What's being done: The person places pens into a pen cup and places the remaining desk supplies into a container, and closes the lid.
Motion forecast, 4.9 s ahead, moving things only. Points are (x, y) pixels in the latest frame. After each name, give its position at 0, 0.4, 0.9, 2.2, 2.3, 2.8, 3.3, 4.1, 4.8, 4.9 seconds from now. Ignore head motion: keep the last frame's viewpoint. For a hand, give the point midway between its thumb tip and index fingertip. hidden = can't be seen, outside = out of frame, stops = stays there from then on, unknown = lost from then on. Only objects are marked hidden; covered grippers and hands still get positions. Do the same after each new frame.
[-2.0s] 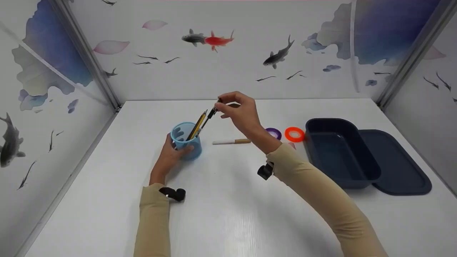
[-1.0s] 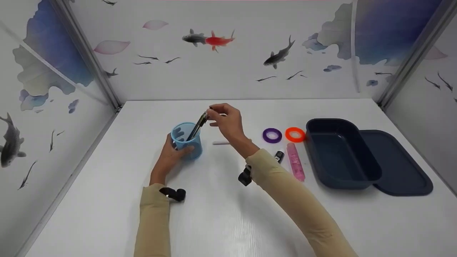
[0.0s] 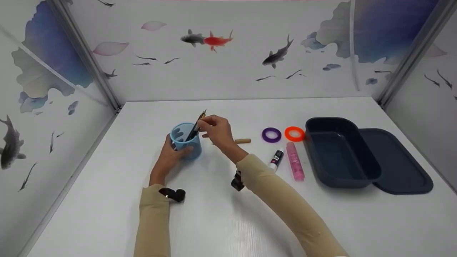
right hand: (202, 123) (202, 125) (215, 122) (247, 128) (248, 130) (251, 136) (250, 139) (250, 140) (248, 133) (248, 132)

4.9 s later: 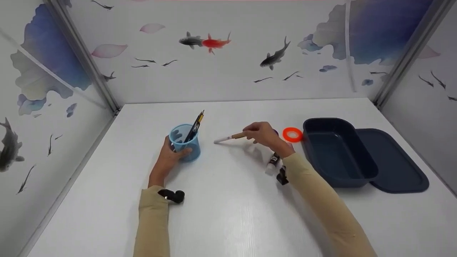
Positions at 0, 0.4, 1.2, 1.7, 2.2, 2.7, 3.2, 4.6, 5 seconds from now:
white marker with tan cap: (232, 137) (232, 138) (222, 124) (211, 121) (199, 125) (196, 131) (195, 133) (193, 136) (192, 137)
right hand: (246, 133) (246, 129) (241, 112) (230, 107) (216, 108) (209, 115) (203, 120) (203, 125) (213, 126)

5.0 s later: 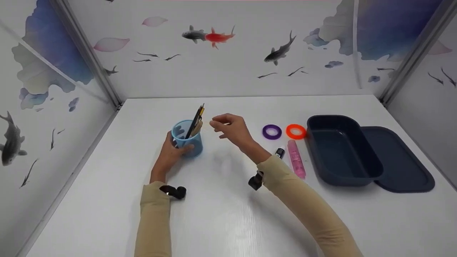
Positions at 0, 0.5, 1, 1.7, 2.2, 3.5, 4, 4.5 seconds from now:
left hand: (190, 137) (190, 137) (190, 138) (190, 138) (190, 138) (185, 141) (167, 125) (176, 115)
right hand: (215, 122) (239, 121) (266, 129) (325, 116) (367, 116) (369, 140) stops

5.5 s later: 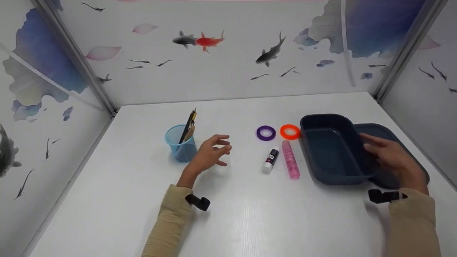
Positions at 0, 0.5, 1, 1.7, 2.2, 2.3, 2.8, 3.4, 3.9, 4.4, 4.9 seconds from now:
black and white glue stick: (270, 161) (270, 161) (270, 161) (270, 161) (270, 161) (271, 160) (271, 160) (269, 158) (279, 145) (292, 144) (315, 143)
left hand: (233, 142) (249, 149) (260, 145) (270, 145) (278, 147) (278, 148) (281, 152) (279, 151) (286, 141) (299, 137) (322, 136)

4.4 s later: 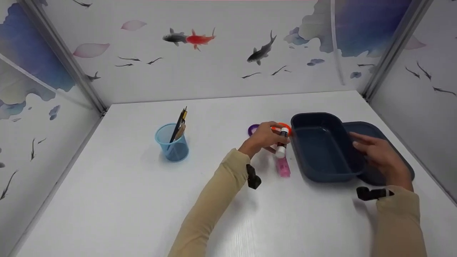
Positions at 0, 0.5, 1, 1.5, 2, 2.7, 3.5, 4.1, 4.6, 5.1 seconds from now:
black and white glue stick: (282, 142) (305, 141) (328, 145) (334, 153) (335, 158) (343, 159) stops
left hand: (290, 135) (312, 134) (332, 136) (337, 146) (338, 151) (337, 148) (299, 135) (280, 136) (280, 140) (283, 145)

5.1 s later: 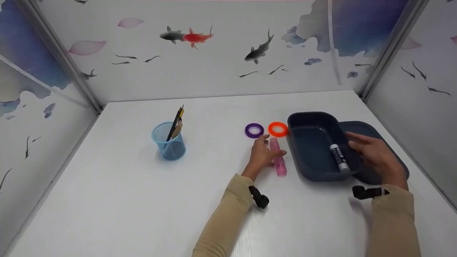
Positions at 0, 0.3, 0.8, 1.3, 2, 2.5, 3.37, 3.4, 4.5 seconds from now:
pink glue tube: (278, 156) (278, 157) (275, 157) (273, 156) (281, 150) (293, 145) (316, 147) (317, 147) (329, 156)
left hand: (280, 144) (279, 145) (278, 147) (276, 145) (283, 140) (296, 134) (317, 136) (318, 137) (307, 131)

